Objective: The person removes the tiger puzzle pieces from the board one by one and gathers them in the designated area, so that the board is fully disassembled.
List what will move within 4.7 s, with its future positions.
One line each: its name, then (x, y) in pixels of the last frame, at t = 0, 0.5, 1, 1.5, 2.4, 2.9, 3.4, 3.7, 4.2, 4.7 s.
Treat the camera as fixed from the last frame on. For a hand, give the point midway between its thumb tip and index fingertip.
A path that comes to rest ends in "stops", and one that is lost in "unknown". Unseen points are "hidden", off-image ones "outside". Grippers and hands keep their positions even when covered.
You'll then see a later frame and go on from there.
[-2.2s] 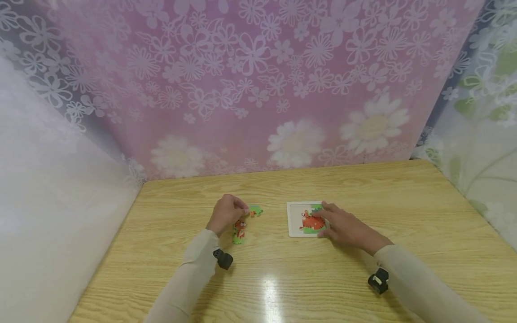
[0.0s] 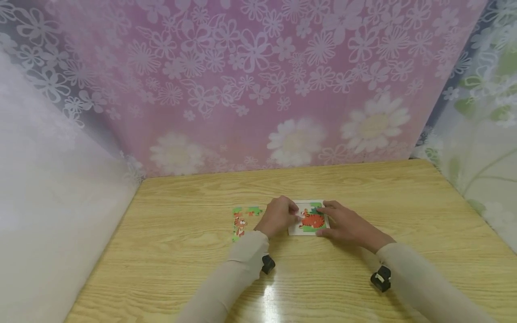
orange tiger-body puzzle piece: (308, 217) (308, 217) (308, 217) (309, 217) (307, 216) (294, 212) (273, 212) (266, 214) (257, 218) (255, 222)
left hand: (305, 215) (309, 217) (309, 216) (309, 216) (310, 213) (296, 208) (274, 210) (267, 211) (259, 214) (258, 219)

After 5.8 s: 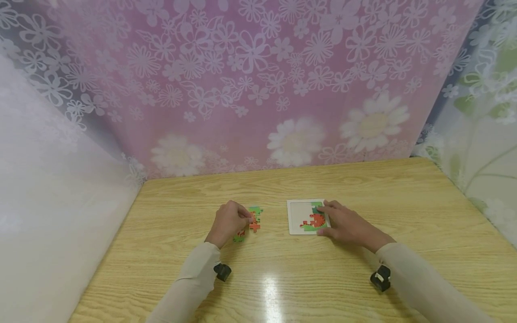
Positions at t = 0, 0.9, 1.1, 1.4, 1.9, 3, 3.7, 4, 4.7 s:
orange and green tiger-legs puzzle piece: (309, 226) (309, 226) (309, 226) (309, 226) (309, 226) (310, 227) (310, 227) (308, 225) (282, 221)
left hand: (258, 220) (264, 220) (274, 220) (292, 221) (309, 224) (310, 226) (309, 224) (307, 220) (282, 219)

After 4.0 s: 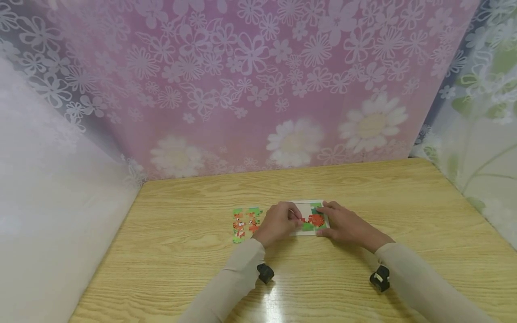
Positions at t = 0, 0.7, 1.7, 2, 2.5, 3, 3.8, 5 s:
orange and green tiger-legs puzzle piece: (307, 225) (281, 222) (254, 234) stops
left hand: (306, 221) (281, 220) (253, 232) (254, 235) (255, 238) (255, 238) (286, 224) (316, 211)

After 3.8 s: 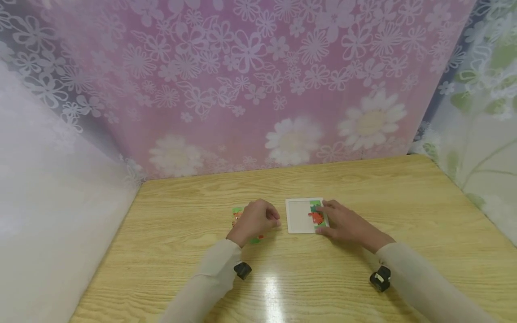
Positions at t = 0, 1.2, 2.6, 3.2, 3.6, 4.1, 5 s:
green and teal corner puzzle piece: (315, 205) (315, 206) (314, 206) (303, 206) (285, 206) (269, 207) (268, 209)
left hand: (285, 222) (315, 209) (316, 210) (306, 209) (287, 208) (272, 210) (269, 213)

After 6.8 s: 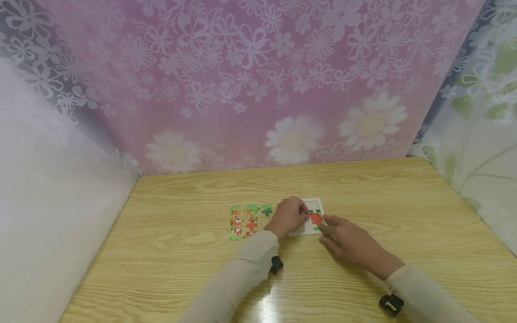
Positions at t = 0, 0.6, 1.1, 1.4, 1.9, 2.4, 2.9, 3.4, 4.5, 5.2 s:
orange and dark green puzzle piece: (316, 215) (316, 215) (316, 215) (316, 214) (316, 213) (307, 211) (289, 213) (273, 214) (267, 221) (267, 222)
left hand: (313, 216) (313, 216) (313, 216) (314, 215) (314, 213) (306, 210) (288, 212) (272, 214) (267, 220) (271, 218)

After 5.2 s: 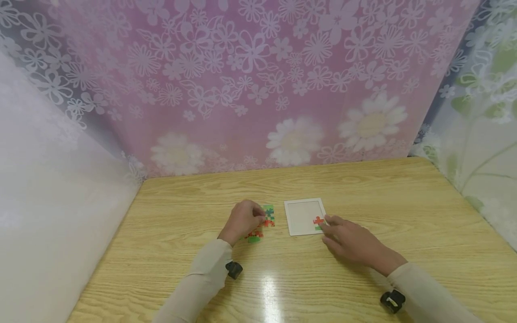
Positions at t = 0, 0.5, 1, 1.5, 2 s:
left hand: (272, 218) (294, 216) (316, 223) (322, 225) (322, 224)

